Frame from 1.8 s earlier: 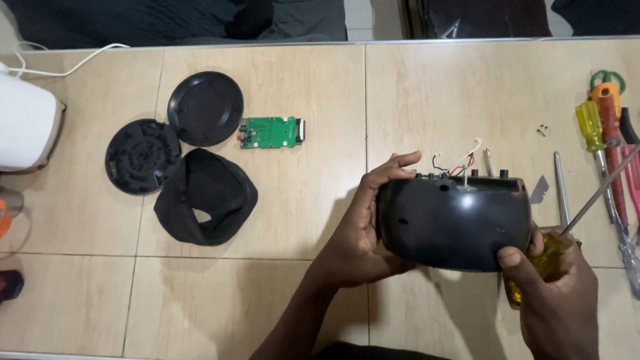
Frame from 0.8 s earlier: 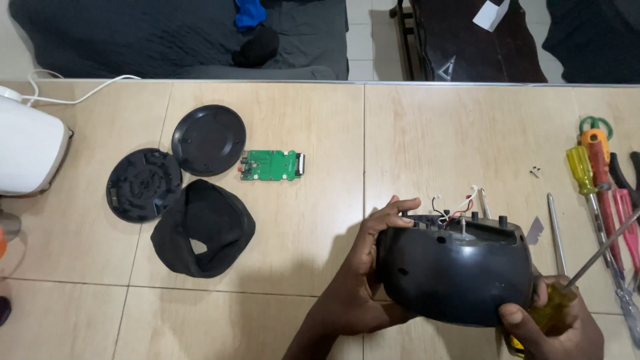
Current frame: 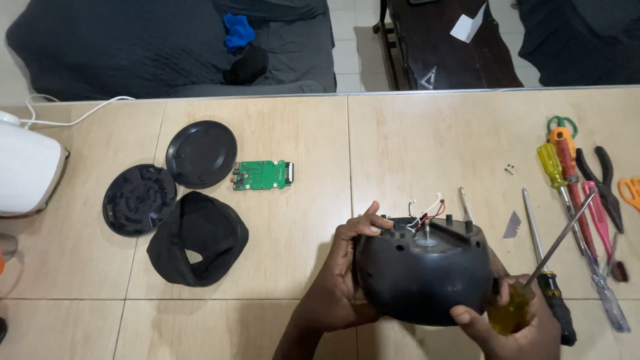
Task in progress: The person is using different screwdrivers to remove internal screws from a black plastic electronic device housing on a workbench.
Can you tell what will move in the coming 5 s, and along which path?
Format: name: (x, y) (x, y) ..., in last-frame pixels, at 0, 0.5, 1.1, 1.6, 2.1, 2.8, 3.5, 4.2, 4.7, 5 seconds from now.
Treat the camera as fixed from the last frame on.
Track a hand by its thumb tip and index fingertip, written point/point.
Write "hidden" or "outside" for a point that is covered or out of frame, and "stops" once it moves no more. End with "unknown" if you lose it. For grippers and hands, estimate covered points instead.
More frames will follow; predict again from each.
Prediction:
black plastic device housing: (424, 272) (419, 277) (412, 280) (404, 280) (401, 280) (345, 253) (340, 254) (337, 253) (335, 251) (336, 247)
translucent yellow-handled screwdriver: (527, 284) (516, 290) (507, 292) (494, 283) (487, 282) (453, 267) (451, 278) stops
left hand: (396, 309)/(378, 236) (393, 313)/(383, 246) (385, 316)/(373, 248) (378, 310)/(369, 252) (383, 312)/(366, 250) (336, 296)/(346, 292) (358, 296)/(334, 266) (352, 294)/(335, 266) (359, 287)/(338, 269) (358, 283)/(340, 263)
right hand: (458, 304)/(504, 309) (453, 312)/(496, 313) (445, 310)/(482, 313) (439, 308)/(475, 306) (433, 308)/(469, 306) (461, 301)/(450, 273) (501, 320)/(527, 308) (494, 315)/(487, 310) (562, 311)/(571, 307) (515, 293)/(525, 266)

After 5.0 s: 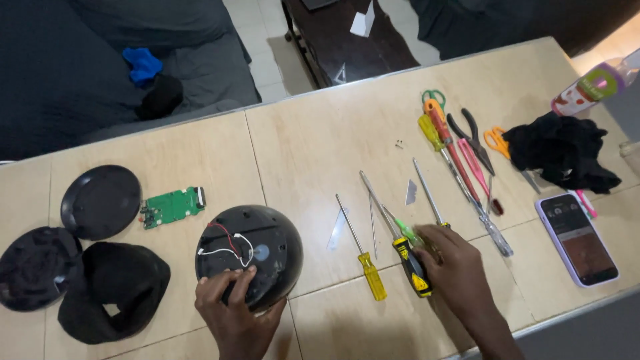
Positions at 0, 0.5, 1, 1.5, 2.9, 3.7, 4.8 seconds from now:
black plastic device housing: (249, 257) (248, 253) (250, 250) (252, 244) (265, 268) (268, 266) (257, 265)
translucent yellow-handled screwdriver: (363, 254) (363, 254) (363, 254) (391, 231) (401, 214) stops
small green screwdriver: (409, 234) (404, 246) (410, 245) (401, 264) (391, 271) (393, 279) (363, 245)
black and yellow screwdriver: (398, 239) (394, 233) (434, 217) stops
left hand: (281, 284)/(251, 272) (278, 280)/(250, 268) (281, 280)/(251, 263) (285, 273)/(252, 258) (286, 315)/(270, 254) (277, 320)/(282, 244) (268, 322)/(262, 245)
right hand: (416, 252)/(417, 226) (398, 247)/(400, 224) (410, 250)/(407, 234) (390, 252)/(399, 238) (389, 275)/(363, 244) (388, 290)/(361, 256) (353, 254)/(341, 247)

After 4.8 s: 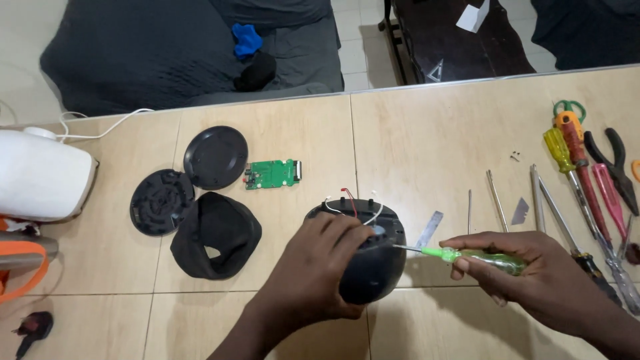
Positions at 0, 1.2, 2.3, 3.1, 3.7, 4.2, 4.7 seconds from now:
small green screwdriver: (462, 257) (447, 271) (405, 255) (424, 267) (426, 258) (418, 246) (443, 260)
left hand: (359, 307)/(371, 232) (360, 303)/(380, 243) (349, 295)/(371, 235) (359, 293)/(372, 239) (358, 294)/(377, 235) (353, 294)/(371, 226) (356, 298)/(378, 233)
right hand: (460, 264)/(442, 253) (447, 276)/(428, 258) (439, 279)/(411, 248) (428, 266)/(416, 263) (415, 261)/(411, 256) (424, 253)/(397, 247) (436, 268)/(410, 258)

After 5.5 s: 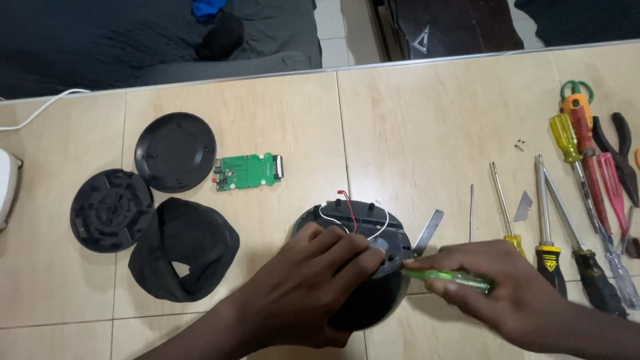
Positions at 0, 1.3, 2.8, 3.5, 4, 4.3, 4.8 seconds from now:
small green screwdriver: (445, 277) (409, 261) (452, 256) (421, 258) (449, 258) (425, 264) (400, 250)
left hand: (351, 316)/(380, 258) (339, 325)/(376, 254) (337, 319)/(374, 238) (343, 322)/(376, 240) (345, 314)/(375, 241) (344, 322)/(378, 247) (336, 326)/(366, 238)
right hand: (429, 283)/(406, 265) (457, 276)/(421, 268) (448, 237)/(440, 250) (452, 277)/(431, 249) (439, 238)/(433, 273) (423, 251)/(445, 299) (410, 254)/(435, 270)

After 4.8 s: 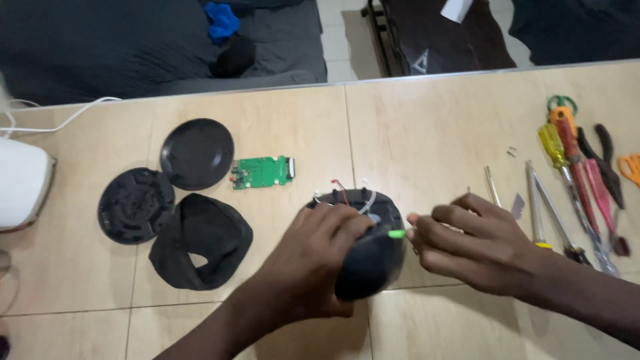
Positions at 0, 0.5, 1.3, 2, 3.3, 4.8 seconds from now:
black plastic device housing: (355, 243) (365, 253) (447, 286) (361, 280) (423, 245) (439, 257)
small green screwdriver: (402, 234) (493, 220) (560, 286) (535, 301) (474, 309) (474, 309)
thin metal rod: (472, 212) (472, 212) (472, 212) (472, 212) (480, 242) hidden
left hand: (344, 306)/(372, 223) (358, 316)/(342, 231) (409, 268)/(410, 256) (317, 291)/(322, 260) (406, 301)/(394, 231) (418, 310)/(404, 239)
right hand: (410, 234)/(432, 249) (484, 226)/(464, 258) (499, 300)/(505, 276) (461, 300)/(473, 287) (475, 278)/(488, 288) unknown

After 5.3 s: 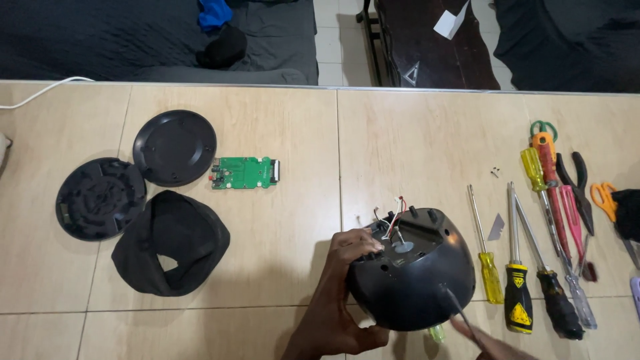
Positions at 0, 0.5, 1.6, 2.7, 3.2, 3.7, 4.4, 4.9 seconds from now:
black plastic device housing: (411, 270) (399, 266) (400, 275) (389, 273) (377, 276) (370, 272) (376, 263) (413, 267)
thin metal rod: hidden (452, 312) (449, 318) (433, 325) (429, 316) (431, 303) (436, 310) (539, 325)
left hand: (383, 286)/(378, 252) (381, 328)/(403, 270) (376, 316)/(426, 297) (354, 330)/(415, 301) (358, 327)/(407, 292) (366, 310)/(403, 283) (367, 305)/(413, 286) (431, 318)/(435, 276)

